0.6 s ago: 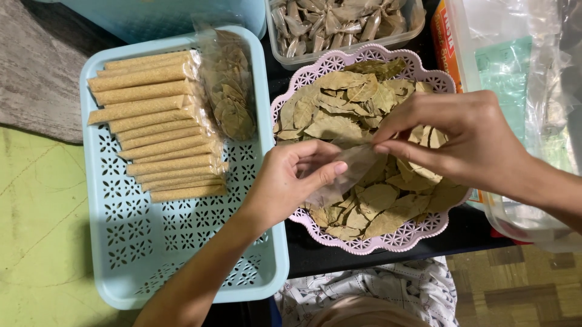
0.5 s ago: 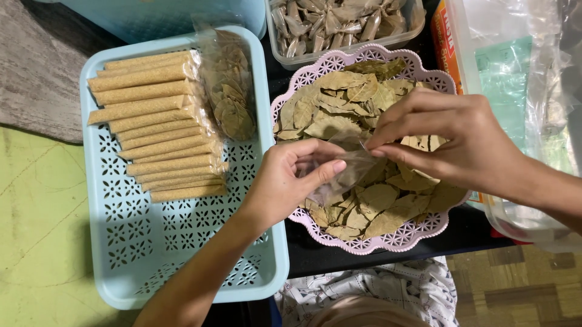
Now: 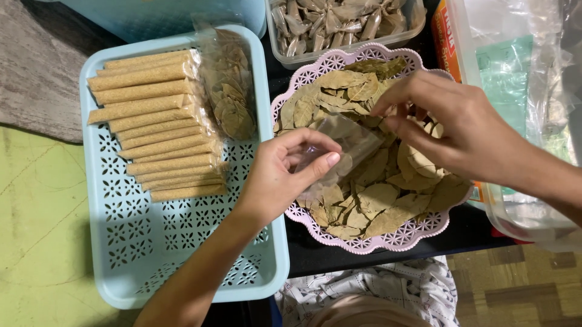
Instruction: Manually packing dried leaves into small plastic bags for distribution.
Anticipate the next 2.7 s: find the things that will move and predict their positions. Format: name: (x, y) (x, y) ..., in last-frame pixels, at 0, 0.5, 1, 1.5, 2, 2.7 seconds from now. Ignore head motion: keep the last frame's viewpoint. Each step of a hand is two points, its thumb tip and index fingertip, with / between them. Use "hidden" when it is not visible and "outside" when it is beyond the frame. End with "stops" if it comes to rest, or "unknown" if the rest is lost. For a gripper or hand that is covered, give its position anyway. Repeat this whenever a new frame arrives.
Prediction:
right hand: (389, 124)/(375, 118) (382, 161)/(366, 144) (397, 118)/(371, 111) (392, 139)/(370, 116) (402, 129)/(379, 105) (417, 97)/(408, 70)

